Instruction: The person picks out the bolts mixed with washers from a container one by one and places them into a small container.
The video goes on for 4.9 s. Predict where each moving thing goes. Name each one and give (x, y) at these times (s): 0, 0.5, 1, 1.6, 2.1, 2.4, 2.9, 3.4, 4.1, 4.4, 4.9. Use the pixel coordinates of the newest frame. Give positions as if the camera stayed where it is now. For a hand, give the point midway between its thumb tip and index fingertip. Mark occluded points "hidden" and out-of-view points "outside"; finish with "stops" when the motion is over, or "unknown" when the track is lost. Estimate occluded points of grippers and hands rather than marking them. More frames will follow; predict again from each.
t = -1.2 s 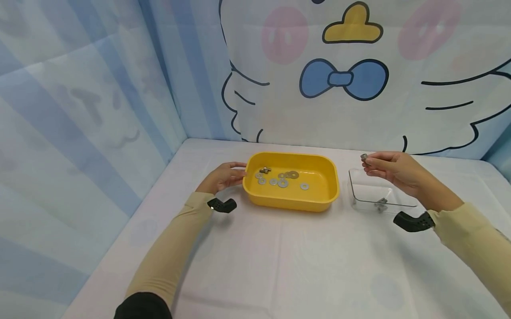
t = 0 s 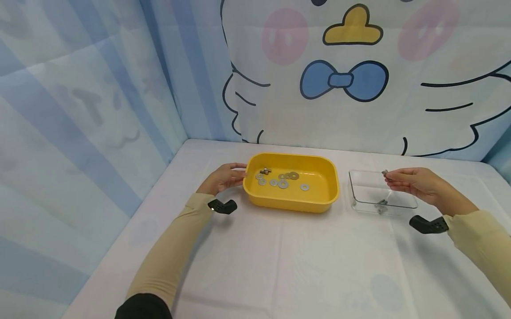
silver hex bolt: (385, 174) (383, 176) (362, 197) stops
right hand: (385, 176) (384, 175) (385, 172) (382, 170) (365, 163) (353, 155) (327, 149) (301, 150) (273, 157) (267, 161) (262, 166)

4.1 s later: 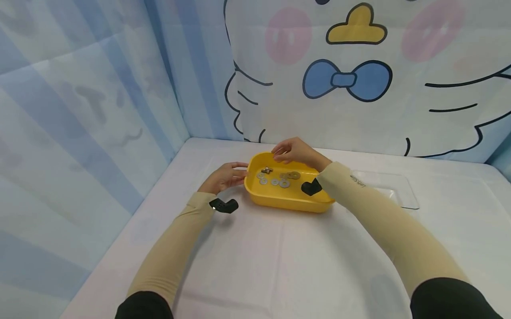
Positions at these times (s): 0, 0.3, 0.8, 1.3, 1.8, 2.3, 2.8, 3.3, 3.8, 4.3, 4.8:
silver hex bolt: (265, 171) (265, 171) (265, 171) (266, 172) (269, 176) (271, 179) (272, 180) (271, 178) (271, 175) (272, 173) (272, 169)
right hand: (275, 156) (269, 161) (264, 165) (266, 168) (272, 175) (273, 180) (274, 181) (273, 177) (273, 174) (274, 173) (273, 168)

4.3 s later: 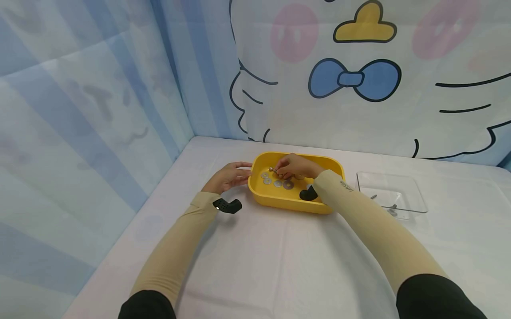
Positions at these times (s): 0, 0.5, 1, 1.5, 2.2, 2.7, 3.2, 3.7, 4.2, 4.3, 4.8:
silver hex bolt: (276, 173) (276, 169) (280, 167) (286, 170) (295, 173) (309, 172) (321, 171) (341, 174) (362, 176) (366, 176) (384, 175)
right hand: (278, 173) (277, 169) (281, 165) (285, 167) (293, 169) (306, 169) (319, 170) (337, 169) (359, 171) (363, 172) (382, 171)

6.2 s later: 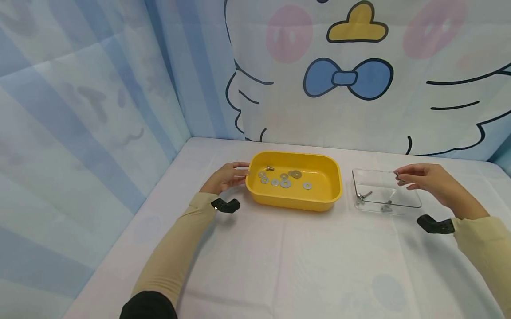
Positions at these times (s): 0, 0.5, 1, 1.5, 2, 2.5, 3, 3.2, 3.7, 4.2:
silver hex bolt: (398, 179) (398, 181) (386, 200) stops
right hand: (395, 173) (397, 175) (396, 173) (390, 170) (372, 161) (338, 150) (307, 149) (298, 149) (282, 154) (272, 161)

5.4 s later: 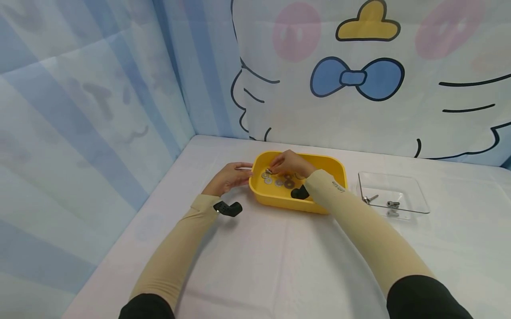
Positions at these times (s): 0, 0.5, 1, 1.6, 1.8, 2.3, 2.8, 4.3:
right hand: (272, 169) (269, 170) (268, 170) (263, 170) (263, 171) (262, 170) (261, 166) (266, 162)

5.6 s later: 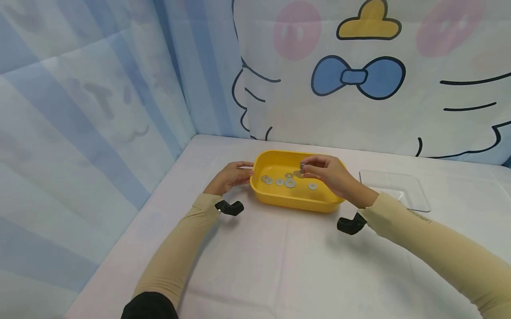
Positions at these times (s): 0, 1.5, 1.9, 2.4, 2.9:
silver hex bolt: (303, 167) (360, 169) (372, 171) (388, 176) (400, 176)
right hand: (302, 165) (360, 165) (371, 167) (386, 174) (399, 174)

